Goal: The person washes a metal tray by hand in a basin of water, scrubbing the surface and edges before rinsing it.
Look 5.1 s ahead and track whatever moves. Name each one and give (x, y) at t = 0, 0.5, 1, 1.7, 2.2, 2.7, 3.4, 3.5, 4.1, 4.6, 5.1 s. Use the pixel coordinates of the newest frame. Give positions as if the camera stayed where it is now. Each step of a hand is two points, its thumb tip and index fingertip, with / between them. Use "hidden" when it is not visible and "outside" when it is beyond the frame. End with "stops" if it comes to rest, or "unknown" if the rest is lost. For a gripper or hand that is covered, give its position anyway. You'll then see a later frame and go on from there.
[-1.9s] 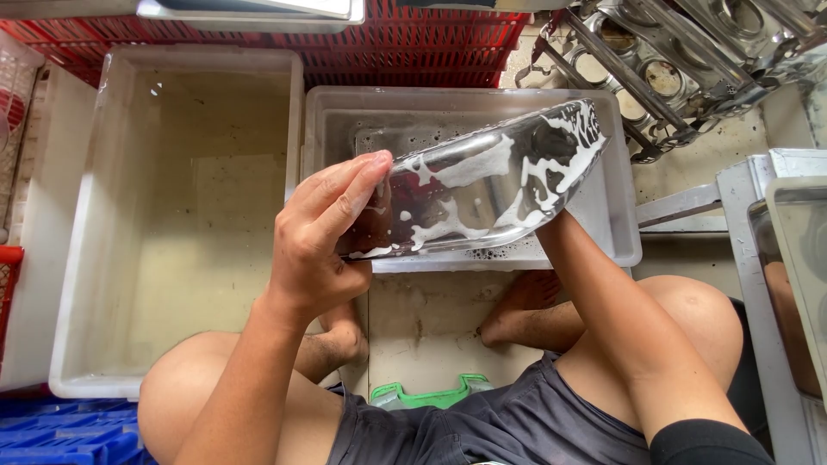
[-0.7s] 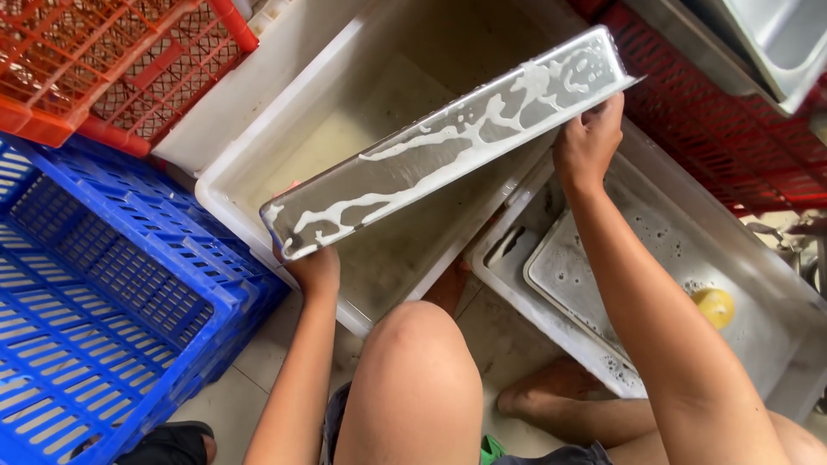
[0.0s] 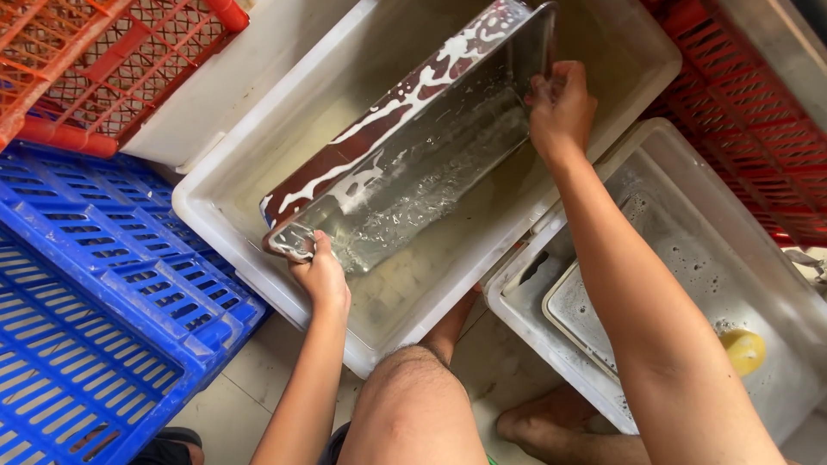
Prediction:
rectangular stainless steel tray: (416, 149) (416, 161) (434, 162) (414, 159) (412, 193) (395, 246) (421, 256) (415, 279) (298, 268) (304, 226) (320, 192)
left hand: (320, 234)/(307, 231) (323, 219)/(337, 220) (351, 223)/(350, 231) (340, 221)/(345, 224) (336, 235)/(345, 247) (313, 271)/(333, 274) (377, 254)/(334, 241) (384, 283)/(326, 272) (228, 254)/(220, 240) (217, 235)/(199, 237) (313, 190)/(288, 207)
right hand: (540, 77)/(549, 76) (487, 141)/(521, 81) (460, 153)/(483, 152) (458, 196)/(467, 196) (437, 243)/(443, 239) (341, 335)/(349, 333) (381, 318)/(379, 307) (353, 374)/(355, 360) (253, 369)/(225, 327) (476, 185)/(473, 190) (397, 86)/(365, 60)

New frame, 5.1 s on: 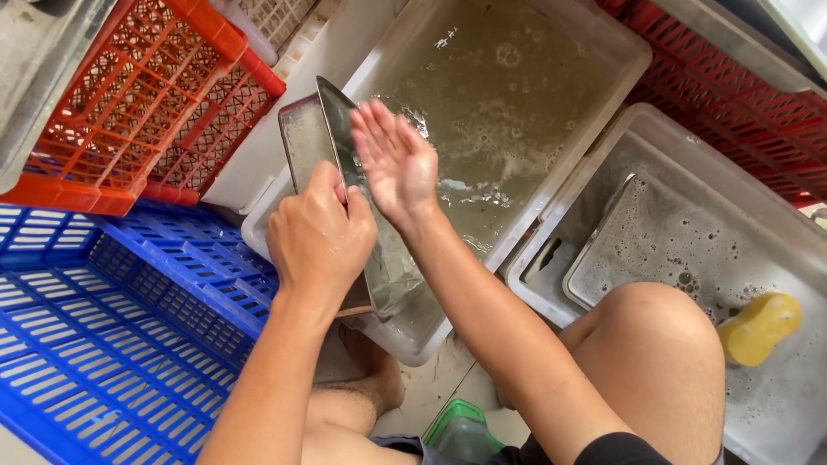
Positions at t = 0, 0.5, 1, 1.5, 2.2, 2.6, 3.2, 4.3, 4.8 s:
rectangular stainless steel tray: (351, 194) (361, 191) (372, 187) (389, 191) (396, 195) (396, 229) (390, 239) (369, 217) (301, 218)
left hand: (347, 193)/(332, 206) (383, 181)/(375, 199) (388, 167)/(381, 194) (414, 169)/(405, 186) (415, 194)/(418, 166) (418, 196)/(429, 172) (394, 201)/(406, 177) (298, 234)/(333, 198) (247, 219)/(270, 233)
right hand: (399, 118)/(374, 104) (385, 112)/(383, 94) (439, 176)/(422, 173) (412, 71)/(403, 35) (410, 209)/(403, 202) (437, 246)/(442, 218) (443, 288)/(403, 279) (467, 215)/(465, 219) (437, 205)/(426, 184)

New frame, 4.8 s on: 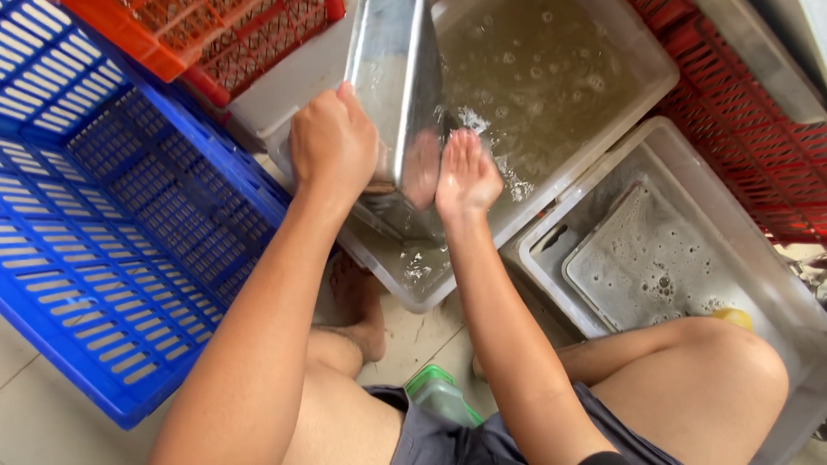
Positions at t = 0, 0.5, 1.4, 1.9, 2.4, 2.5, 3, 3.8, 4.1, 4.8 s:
rectangular stainless steel tray: (394, 110) (407, 97) (433, 105) (449, 97) (440, 121) (444, 114) (451, 111) (435, 126) (433, 113) (435, 112)
left hand: (349, 92)/(353, 121) (364, 100)/(370, 125) (403, 104)/(401, 126) (410, 103)/(436, 117) (418, 96)/(397, 144) (419, 96)/(405, 140) (433, 93)/(409, 138) (420, 95)/(401, 141) (408, 90)/(391, 139) (417, 92)/(406, 134)
right hand: (484, 156)/(474, 136) (442, 167)/(449, 138) (470, 79)/(443, 56) (431, 106)/(449, 50) (515, 67)/(480, 75) (489, 132)/(471, 138) (547, 86)/(544, 75) (497, 39)/(469, 47) (525, 48)/(492, 51) (533, 70)/(530, 56)

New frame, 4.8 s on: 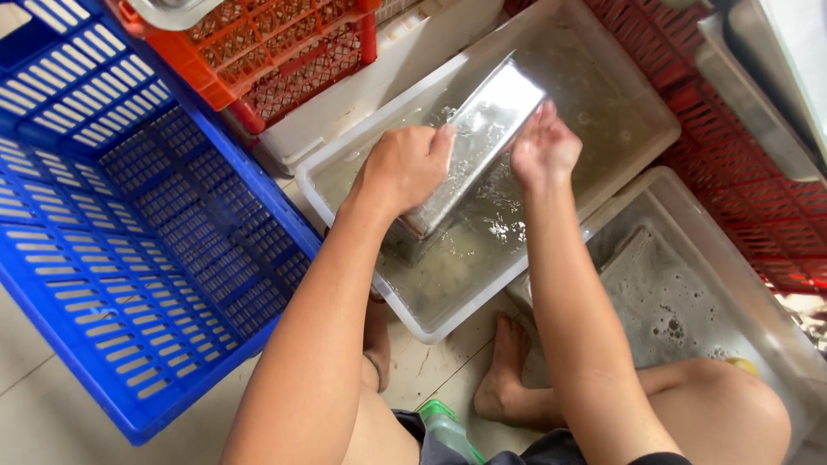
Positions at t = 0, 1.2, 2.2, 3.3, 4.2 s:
rectangular stainless steel tray: (465, 149) (481, 130) (485, 140) (487, 139) (470, 129)
left hand: (453, 130)/(435, 166) (457, 127)/(464, 145) (453, 131)/(458, 167) (471, 128)/(451, 158) (440, 114)/(422, 153)
right hand: (550, 117)/(547, 104) (456, 248)/(442, 245) (519, 169)/(522, 154) (522, 100)/(490, 103) (465, 196)/(458, 193)

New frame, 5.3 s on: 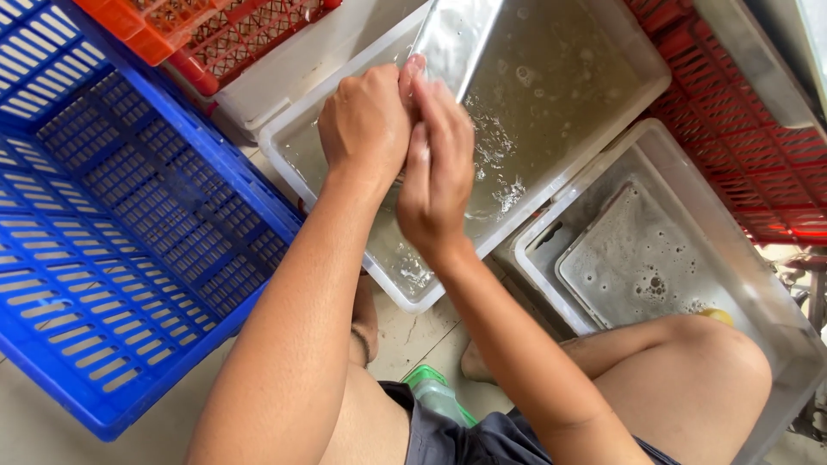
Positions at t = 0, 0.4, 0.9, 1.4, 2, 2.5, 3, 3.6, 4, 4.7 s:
rectangular stainless steel tray: (446, 65) (423, 89) (438, 85) (444, 89) (432, 87) (437, 93) (430, 91) (436, 82) (438, 68) (440, 67)
right hand: (422, 132)/(422, 87) (462, 32)/outside (445, 181)/(441, 173) (512, 88)/(509, 64) (419, 153)/(410, 117) (407, 214)/(409, 210) (401, 188)/(419, 214) (446, 184)/(441, 183) (515, 43)/(486, 24) outside

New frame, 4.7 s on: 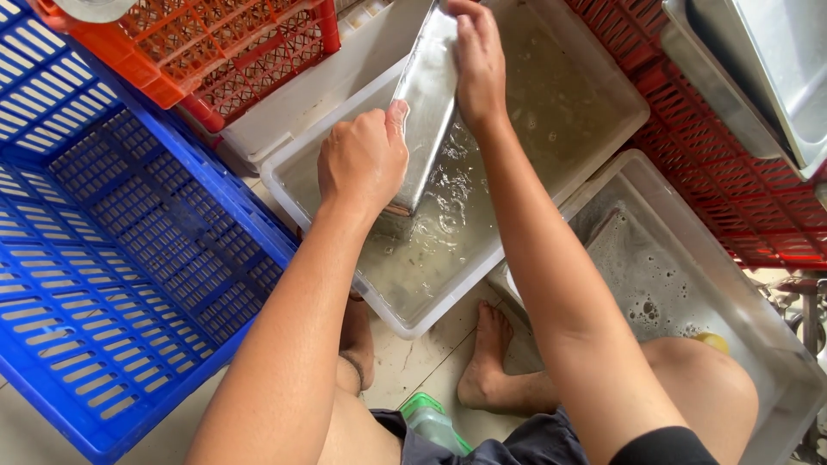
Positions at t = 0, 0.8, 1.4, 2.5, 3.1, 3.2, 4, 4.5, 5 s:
rectangular stainless steel tray: (424, 110) (441, 112) (433, 116) (457, 109) (450, 112) (441, 109) (455, 131) (470, 160) (474, 160)
left hand: (396, 104)/(387, 148) (415, 100)/(403, 140) (403, 100)/(388, 131) (423, 92)/(400, 134) (423, 95)/(402, 141) (410, 93)/(386, 150) (408, 111)/(381, 156) (442, 145)/(432, 146) (441, 135)/(396, 167)
right hand: (465, 22)/(447, 10) (476, 171)/(463, 158) (435, 190)/(449, 148) (505, 95)/(503, 58) (494, 105)/(498, 71) (485, 86)/(489, 58) (462, 192)/(454, 189) (548, 131)/(531, 122) (489, 175)/(475, 178)

